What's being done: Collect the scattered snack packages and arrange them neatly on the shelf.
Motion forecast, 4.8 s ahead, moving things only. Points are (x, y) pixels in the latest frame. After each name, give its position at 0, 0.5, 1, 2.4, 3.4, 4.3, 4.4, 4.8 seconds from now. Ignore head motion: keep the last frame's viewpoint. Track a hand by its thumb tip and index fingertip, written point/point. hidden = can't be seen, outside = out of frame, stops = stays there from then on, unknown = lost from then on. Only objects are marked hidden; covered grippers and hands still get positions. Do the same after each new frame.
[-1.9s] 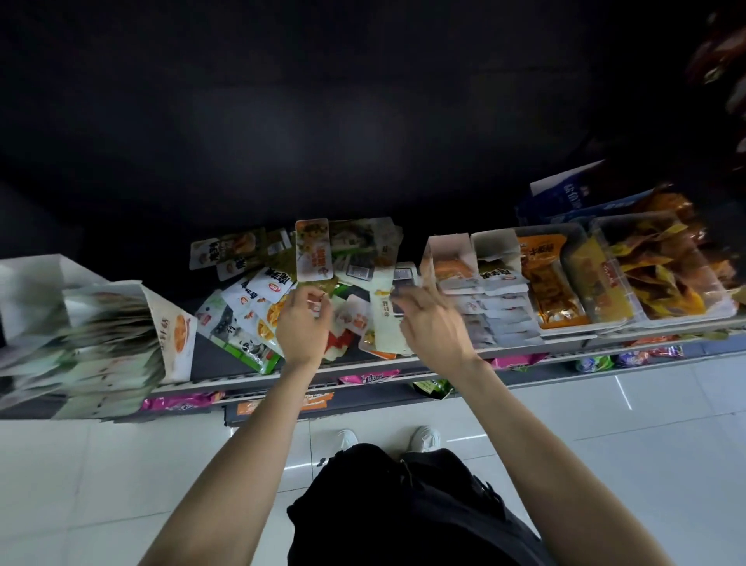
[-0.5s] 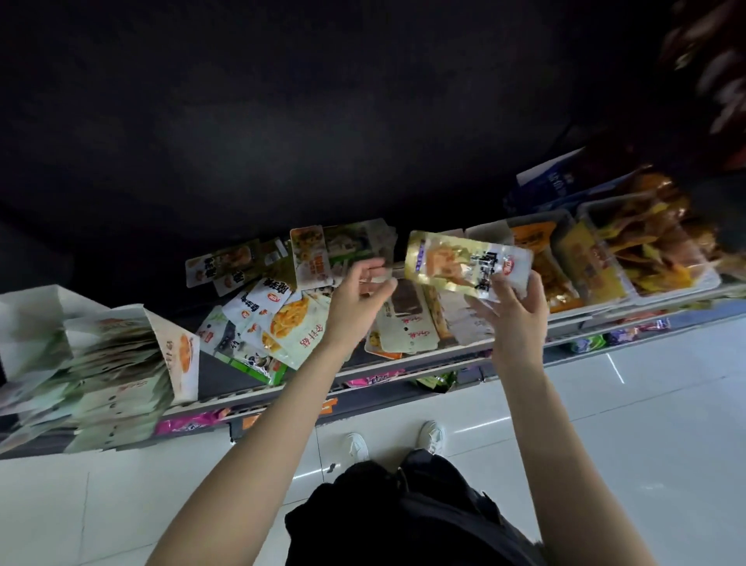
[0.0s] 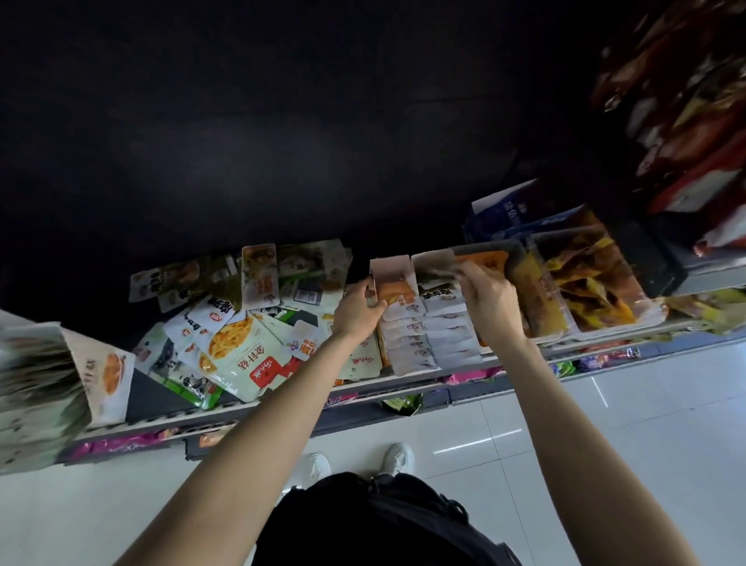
gold and white konjac snack packet: (443, 272) (435, 285) hidden hidden hidden hidden hidden hidden
gold and white konjac snack packet: hidden hidden (174, 330) (299, 334) (438, 286) stops
pale green enoki mushroom packet: (361, 356) (361, 356) (361, 356) (361, 356) (361, 356) (361, 356) (349, 334) (349, 363)
left hand: (385, 297)/(369, 274) (378, 295)/(370, 278) (207, 354)/(199, 326) (229, 328)/(236, 314) (405, 335)/(378, 309) (335, 341)/(321, 356) (328, 341)/(319, 350) (323, 331)/(331, 345)
right hand: (467, 278)/(456, 272) (446, 294)/(435, 273) (265, 360)/(250, 335) (331, 335)/(337, 321) (441, 291)/(432, 277) (406, 364)/(399, 342) (404, 364)/(398, 342) (366, 367)/(364, 321)

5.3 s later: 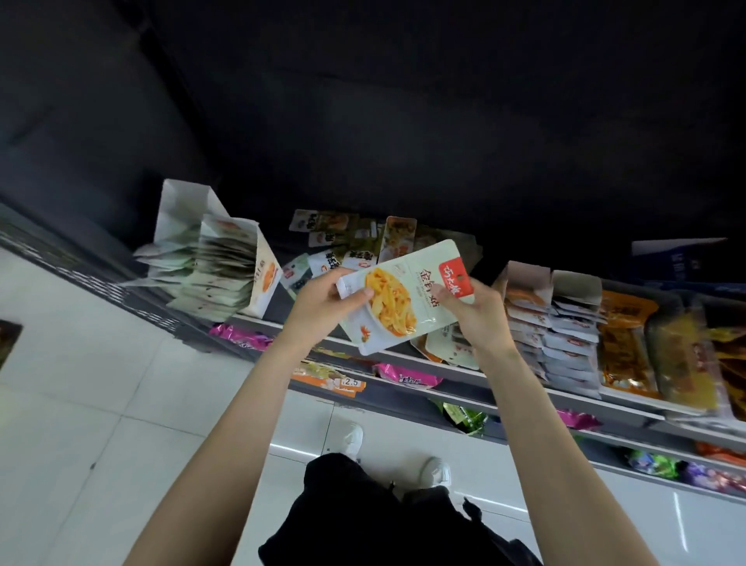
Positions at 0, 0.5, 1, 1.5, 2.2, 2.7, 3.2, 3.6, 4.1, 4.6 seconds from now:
pale green enoki mushroom packet: (404, 296) (277, 207) (208, 228) (213, 230) hidden hidden hidden hidden hidden hidden
pale green enoki mushroom packet: (361, 305) (361, 305) (361, 305) (361, 305) (367, 297) (350, 298) (257, 243) (240, 188) (203, 226) (189, 226)
left hand: (371, 288)/(370, 278) (196, 251)/(188, 223) (212, 258)/(217, 245) (201, 244)/(201, 233) (358, 309)/(339, 303) (344, 313)/(339, 324) (240, 241)/(243, 234) (215, 253)/(218, 230) (207, 247)/(210, 242) (221, 258)/(217, 254)
right hand: (434, 288)/(435, 284) (305, 215)/(315, 216) (237, 220)/(226, 219) (235, 227)/(236, 216) (385, 332)/(390, 317) (365, 302)/(376, 303) (269, 243)/(271, 213) (269, 180)/(289, 171) (226, 213)/(220, 211) (282, 262)/(281, 250)

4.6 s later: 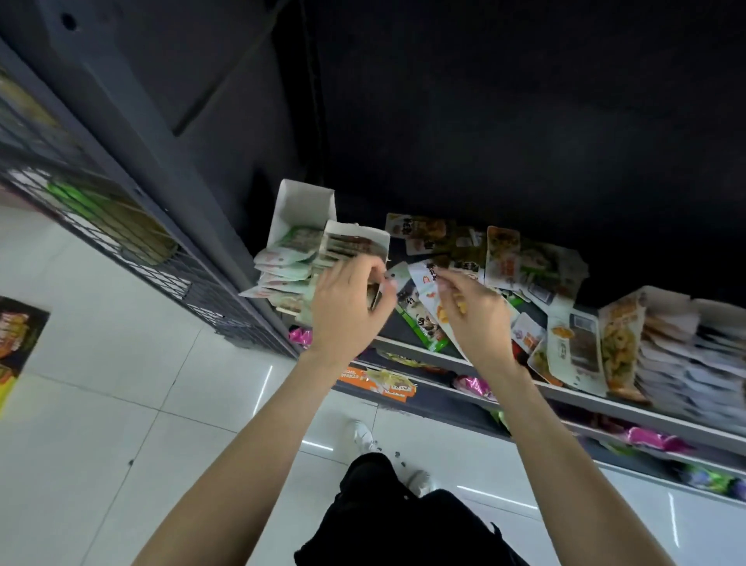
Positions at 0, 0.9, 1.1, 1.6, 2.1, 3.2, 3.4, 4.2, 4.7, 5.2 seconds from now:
pale green enoki mushroom packet: (577, 350) (594, 359) (581, 362) (547, 340) (516, 332) (353, 239) (357, 236) stops
pale green enoki mushroom packet: hidden hidden hidden (520, 323) (520, 323) (520, 323) (520, 323) (518, 322) (558, 330) (491, 290)
left hand: (389, 279)/(381, 273) (569, 368)/(576, 331) (566, 345)/(560, 335) (535, 339)/(525, 333) (499, 314)/(503, 307) (337, 267)/(343, 260) (339, 256)/(343, 244) (488, 349)/(492, 304) (524, 315)/(526, 261) (459, 299)/(455, 295)
right hand: (443, 284)/(438, 269) (634, 358)/(632, 361) (639, 343)/(631, 345) (578, 358)/(580, 355) (550, 331)/(560, 308) (386, 239)/(367, 234) (385, 244)/(378, 225) (532, 347)/(518, 320) (590, 319)/(587, 307) (541, 320)/(584, 272)

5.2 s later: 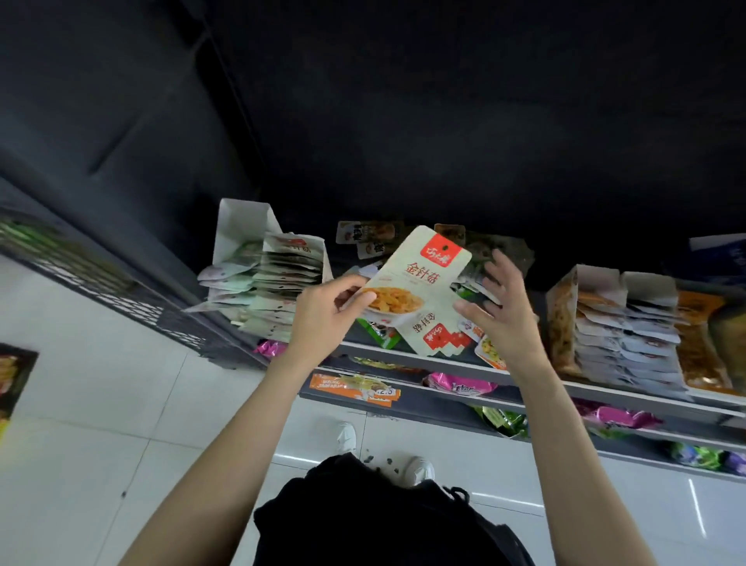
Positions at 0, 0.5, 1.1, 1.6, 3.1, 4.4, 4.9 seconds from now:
pale green enoki mushroom packet: (407, 279) (360, 189) (278, 235) (292, 246) (293, 246) hidden hidden
pale green enoki mushroom packet: (427, 327) (427, 327) (427, 327) (427, 327) (420, 315) (313, 189) (280, 246)
left hand: (372, 291)/(371, 288) (260, 262)/(257, 230) (271, 276)/(277, 267) (269, 275)/(277, 270) (424, 329)/(436, 311) (287, 274)/(297, 253) (284, 276)/(290, 268)
right hand: (453, 301)/(490, 253) (362, 219)/(371, 203) (296, 242)/(297, 225) (333, 256)/(312, 250) (465, 350)/(467, 338) (329, 214)/(336, 191) (305, 247)/(303, 245)

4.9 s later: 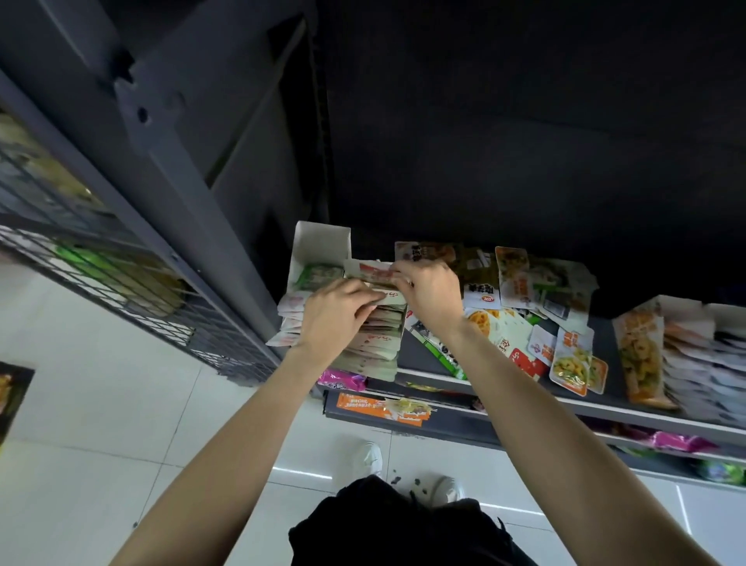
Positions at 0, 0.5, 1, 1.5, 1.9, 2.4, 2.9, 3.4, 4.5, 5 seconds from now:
green panda bamboo shoot packet: (434, 347) (434, 347) (434, 347) (452, 326) (503, 322) (523, 293) (319, 245) (309, 280) stops
left hand: (375, 307)/(382, 299) (453, 348)/(452, 334) (467, 351)/(423, 321) (458, 359)/(435, 310) (485, 379)/(486, 325) (440, 351)/(422, 294) (307, 333)/(316, 313) (310, 326)/(316, 317) (481, 369)/(502, 319) (503, 332)/(500, 325)
right hand: (397, 277)/(395, 275) (473, 332)/(462, 312) (484, 365)/(470, 338) (490, 366)/(477, 335) (514, 317)/(508, 308) (521, 291)/(529, 275) (339, 239)/(343, 233) (330, 291)/(318, 282) (518, 373)/(507, 339) (539, 352)/(559, 321)

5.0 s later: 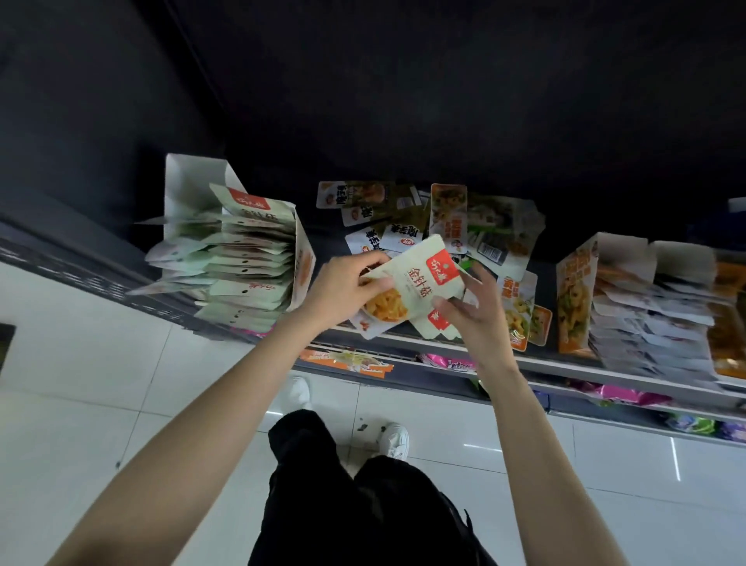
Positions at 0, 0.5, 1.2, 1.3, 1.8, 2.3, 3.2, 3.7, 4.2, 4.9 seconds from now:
pale green enoki mushroom packet: (404, 286) (375, 201) (240, 207) (240, 210) (250, 205) (250, 205) (250, 205) hidden hidden hidden
pale green enoki mushroom packet: (436, 323) (436, 323) (436, 323) (436, 323) (436, 323) (394, 287) (379, 259) (385, 160) (235, 179) (238, 201)
left hand: (394, 277)/(394, 270) (255, 234)/(251, 186) (226, 251)/(236, 239) (223, 249)/(233, 240) (319, 276)/(316, 247) (398, 312)/(417, 271) (358, 227)/(358, 240) (232, 217)/(242, 195) (227, 236)/(238, 226) (318, 265)/(324, 258)
right hand: (435, 300)/(468, 264) (403, 224)/(410, 222) (261, 200)/(263, 196) (274, 203)/(266, 207) (403, 287)/(396, 272) (408, 322)/(399, 314) (412, 264)/(448, 235) (406, 193)/(417, 173) (279, 182)/(285, 167) (373, 267)/(374, 246)

